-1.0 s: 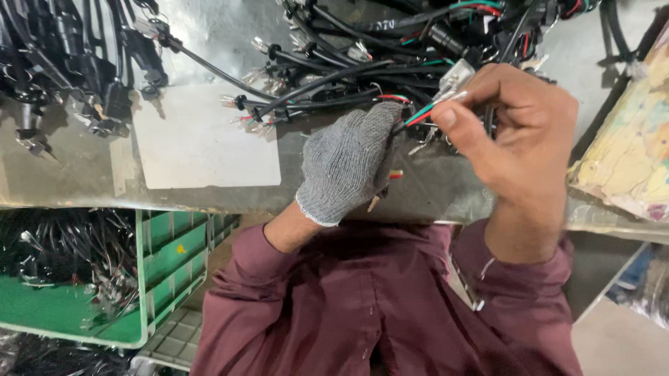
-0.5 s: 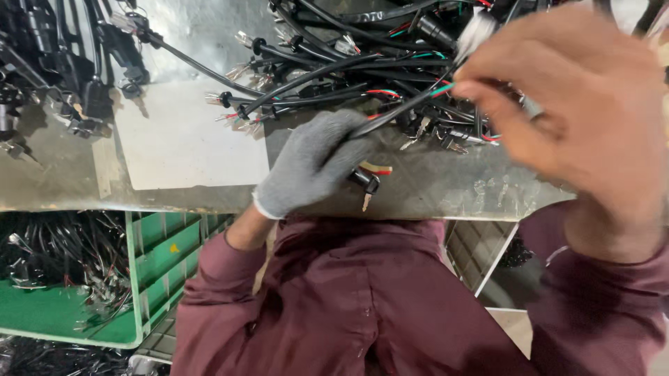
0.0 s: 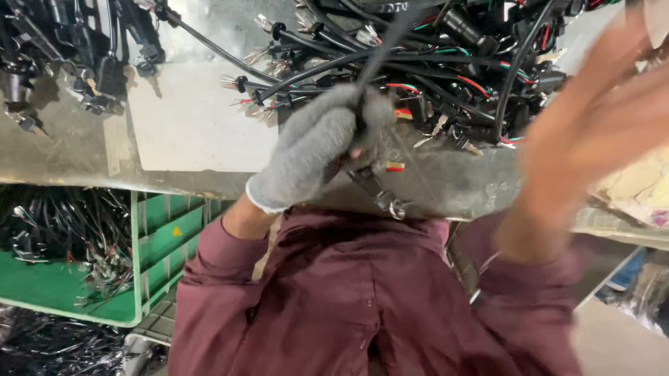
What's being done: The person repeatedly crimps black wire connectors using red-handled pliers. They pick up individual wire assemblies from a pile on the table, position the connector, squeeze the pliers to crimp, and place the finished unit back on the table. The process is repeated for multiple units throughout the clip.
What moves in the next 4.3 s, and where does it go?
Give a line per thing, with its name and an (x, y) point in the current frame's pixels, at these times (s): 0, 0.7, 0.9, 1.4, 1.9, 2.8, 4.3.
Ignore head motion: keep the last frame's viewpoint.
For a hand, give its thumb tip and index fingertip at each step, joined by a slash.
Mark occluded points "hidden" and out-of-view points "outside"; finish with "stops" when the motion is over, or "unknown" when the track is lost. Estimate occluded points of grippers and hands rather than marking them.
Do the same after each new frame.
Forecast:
black cable assembly with key switch: (368, 75) (277, 110) (284, 107) (291, 107) (280, 120) (469, 196) (281, 119)
left hand: (349, 123)/(380, 115) (338, 131)/(330, 121) (343, 134)/(336, 125) (338, 135)/(328, 97) (359, 146)/(342, 115) (426, 211)/(433, 190) (372, 150)/(355, 130)

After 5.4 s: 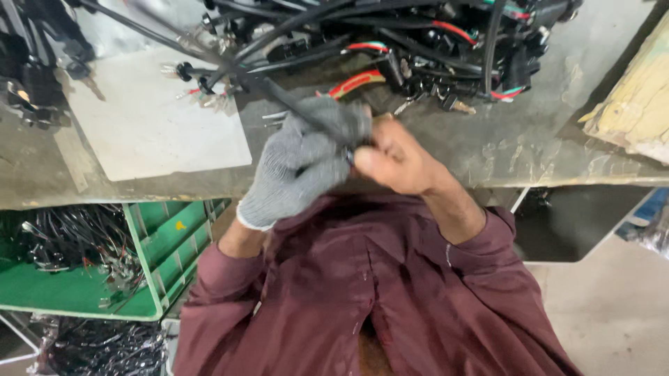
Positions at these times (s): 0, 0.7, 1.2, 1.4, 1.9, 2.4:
black cable assembly with key switch: (287, 102) (224, 74) (341, 73) (363, 75) (353, 68) (360, 73)
red-handled pliers: (345, 90) (345, 90) (387, 123) (359, 141) (354, 140) (361, 141)
left hand: (353, 178)/(363, 147) (273, 128)/(280, 104) (302, 159)/(312, 123) (302, 169)/(290, 143) (333, 174)/(300, 108) (318, 165)/(301, 117)
right hand: (358, 163)/(345, 150) (321, 156)/(336, 92) (360, 140)/(358, 116) (339, 138)/(350, 121) (349, 143)/(348, 118) (360, 144)/(371, 128)

